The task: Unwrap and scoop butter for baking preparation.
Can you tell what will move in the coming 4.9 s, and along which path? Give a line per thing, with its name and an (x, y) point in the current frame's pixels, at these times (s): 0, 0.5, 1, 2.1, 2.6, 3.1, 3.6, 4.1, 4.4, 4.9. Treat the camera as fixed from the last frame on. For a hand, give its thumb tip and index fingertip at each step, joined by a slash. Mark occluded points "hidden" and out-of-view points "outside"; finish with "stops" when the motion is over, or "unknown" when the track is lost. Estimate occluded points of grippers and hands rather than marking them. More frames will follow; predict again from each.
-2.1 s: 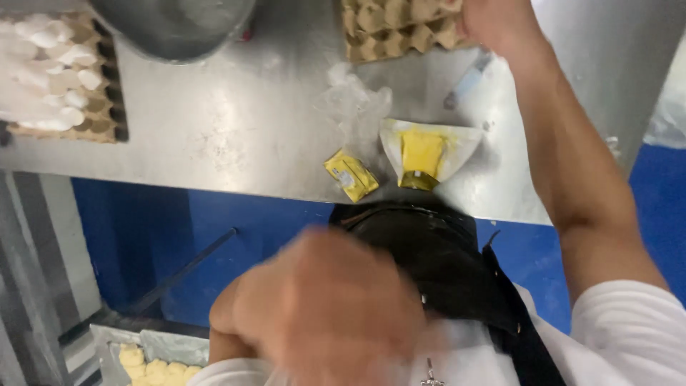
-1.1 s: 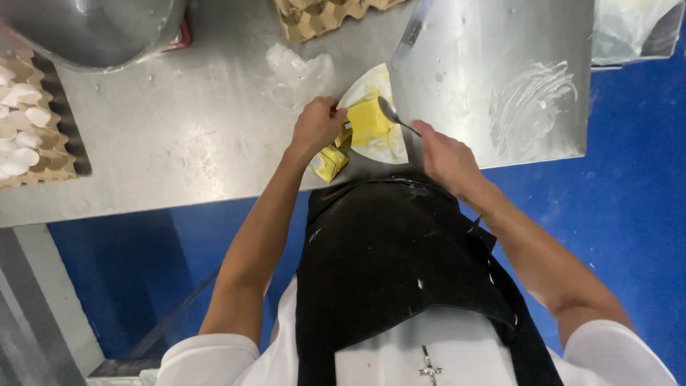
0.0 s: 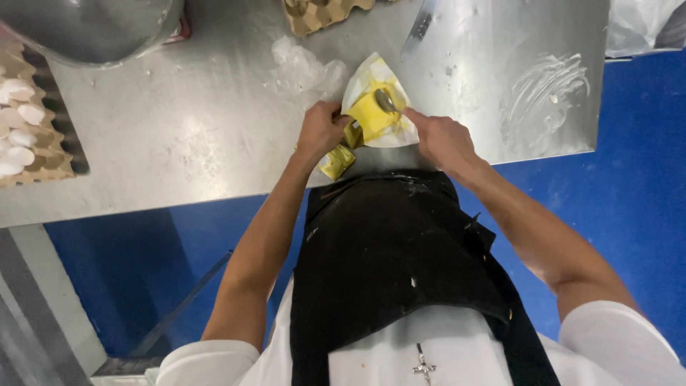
metal spoon: (399, 112) (402, 126) (431, 140) (451, 107) (426, 109) (424, 100) (419, 97) (425, 96) (434, 91) (409, 95)
larger butter pack in gold foil: (372, 114) (368, 112) (384, 130) (389, 120) (387, 122) (388, 120) (390, 125) (389, 125) (378, 110) (372, 98)
large scoop of yellow butter: hidden (389, 96) (404, 114) (414, 92) (398, 92) (392, 92) (392, 90) (394, 88) (405, 78) (379, 75)
left hand: (348, 118)/(343, 113) (347, 117)/(344, 111) (365, 127)/(357, 111) (375, 82)/(375, 92) (366, 80)/(374, 87) (368, 75)/(378, 82) (370, 78)/(382, 84) (368, 79)/(377, 75) (355, 67)/(365, 75) (321, 106)/(330, 102)
right hand: (423, 135)/(405, 109) (430, 152)/(411, 124) (449, 147)/(446, 154) (465, 126)/(463, 129) (436, 116)/(433, 114) (440, 106)/(435, 102) (442, 107)/(435, 102) (441, 100)/(439, 96) (452, 103)/(453, 96) (426, 111)/(425, 108)

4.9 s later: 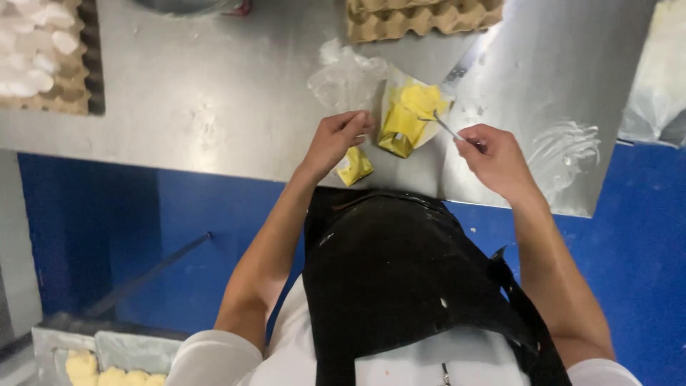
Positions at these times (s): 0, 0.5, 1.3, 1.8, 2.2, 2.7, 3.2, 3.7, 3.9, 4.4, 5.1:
metal spoon: (444, 125) (346, 127) (109, 119) (71, 62) outside (128, 46) (271, 128) (427, 137) (432, 125) (424, 104) (431, 111)
large scoop of yellow butter: (422, 101) (318, 103) (76, 99) (31, 21) outside hidden hidden hidden hidden hidden hidden
left hand: (361, 115)/(368, 113) (267, 130)/(281, 127) (94, 131)/(107, 132) (107, 122)/(114, 125) (106, 121)/(113, 124) (110, 119)/(118, 124) (200, 123)/(210, 125) (356, 155)/(356, 148) (393, 121)/(381, 116) (385, 87)/(386, 93) (387, 88)/(390, 91)
right hand: (457, 144)/(455, 141) (359, 146)/(358, 140) (122, 131)/(126, 124) (77, 83)/(94, 85) outside/(142, 9) (142, 79)/(150, 83) (266, 153)/(270, 154) (433, 155)/(431, 162) (443, 142)/(449, 140) (456, 132)/(436, 106) (459, 141)/(439, 113)

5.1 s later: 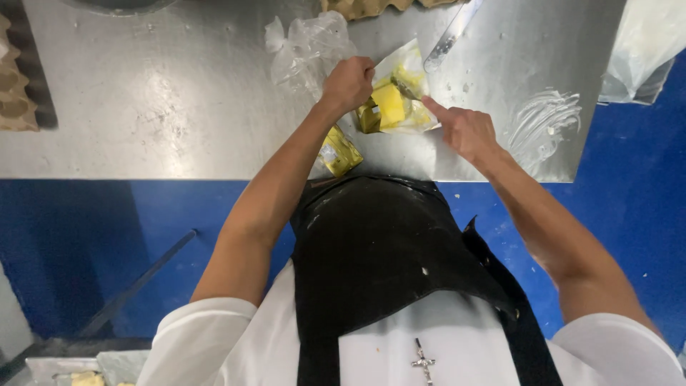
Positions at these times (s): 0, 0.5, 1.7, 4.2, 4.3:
metal spoon: (417, 95) (417, 97) (435, 106) hidden hidden
small scoop of yellow butter: hidden hidden (427, 95) hidden outside
left hand: (370, 74)/(372, 76) (369, 76)/(370, 80) (364, 83)/(363, 86) (259, 120)/(277, 123) (270, 118)/(286, 125)
right hand: (448, 124)/(426, 97) (450, 120)/(429, 95) (459, 133)/(444, 113) unknown

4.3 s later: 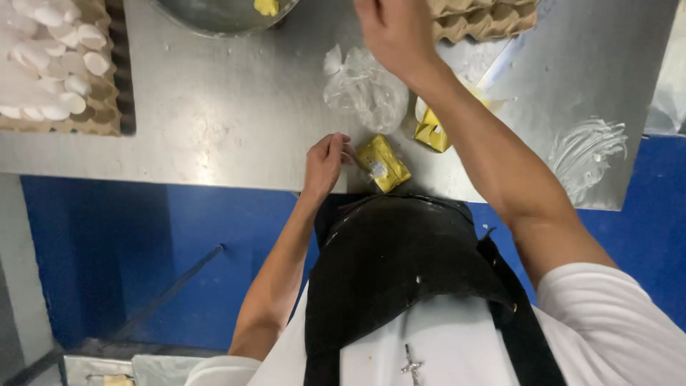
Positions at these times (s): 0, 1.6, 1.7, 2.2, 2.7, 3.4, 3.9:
metal spoon: hidden (439, 33) (457, 41) (493, 118) (507, 125) (508, 112) (494, 116)
larger butter pack in gold foil: (437, 125) (437, 125) (437, 125) (437, 125) (437, 125) (452, 119) (462, 116)
left hand: (337, 133)/(348, 140) outside (296, 12)/outside (421, 100)/(443, 102) (397, 93)/(444, 106) (425, 113)/(418, 114) (454, 151)/(444, 122)
right hand: outside/(369, 7) (452, 54)/(456, 49) (473, 66)/(475, 60) (510, 134)/(506, 141) (506, 134)/(500, 146) (504, 135)/(488, 140) (495, 138)/(478, 142)

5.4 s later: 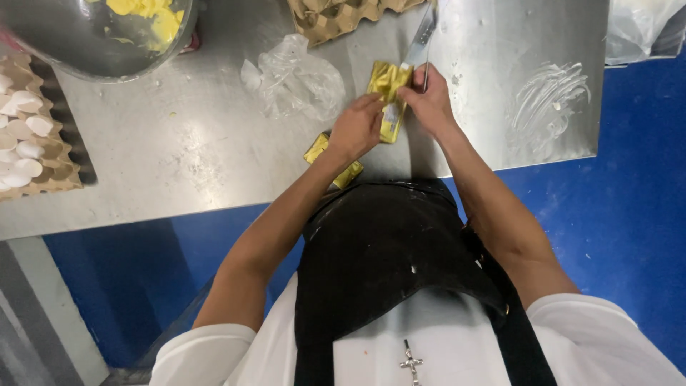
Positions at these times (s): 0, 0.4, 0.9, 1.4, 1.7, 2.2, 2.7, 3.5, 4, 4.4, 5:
metal spoon: (428, 58) (405, 80) (394, 122) (417, 117) (392, 127) (404, 112) (404, 115) (409, 109) (379, 98) (420, 99) (416, 100)
larger butter pack in gold foil: (387, 100) (383, 146) (384, 162) (387, 161) (384, 158) (388, 156) (387, 159) (390, 159) (376, 159) stops
left hand: (379, 116)/(385, 100) (373, 124)/(358, 91) (368, 151)/(377, 143) (370, 152)/(376, 135) (372, 139)/(370, 139) (389, 162)/(390, 145) (382, 149)/(370, 116) (384, 151)/(377, 149) (318, 129)/(319, 119) (336, 184)/(332, 133) (351, 159)/(328, 143)
right hand: (401, 89)/(420, 84) (390, 126)/(405, 118) (400, 154)/(410, 151) (410, 154)/(426, 152) (392, 154)/(413, 154) (400, 149)/(411, 149) (397, 153)/(397, 141) (397, 143)/(416, 149) (382, 118)/(407, 130) (424, 113)/(437, 125) (390, 133)/(390, 121)

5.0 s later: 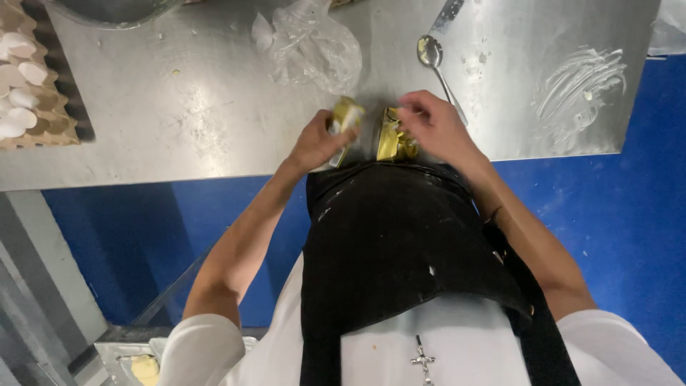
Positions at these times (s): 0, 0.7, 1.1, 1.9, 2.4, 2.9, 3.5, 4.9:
metal spoon: (441, 75) (441, 75) (441, 75) (441, 75) (441, 75) (441, 75) (441, 75) (304, 101)
larger butter pack in gold foil: (397, 136) (397, 136) (397, 136) (392, 135) (402, 108) (325, 114) (303, 64) (324, 144)
smaller butter pack in gold foil: (343, 130) (343, 87) (308, 35) (303, 43) (303, 43) (303, 43) (303, 43) (293, 124)
clear plastic bag: (309, 47) (309, 47) (313, 40) (308, 54) (308, 54) (306, 46) (304, 40) (314, 140)
left hand: (361, 137)/(337, 119) (298, 84)/(279, 70) (298, 93)/(299, 93) (390, 120)/(381, 124) (359, 118)/(347, 84) (282, 71)/(280, 66) (278, 72)/(279, 67) (322, 124)/(327, 112)
right hand: (405, 113)/(406, 100) (354, 83)/(353, 80) (314, 57)/(315, 55) (401, 128)/(414, 111) (402, 96)/(400, 80) (325, 115)/(318, 96) (335, 77)/(335, 67) (319, 121)/(319, 116)

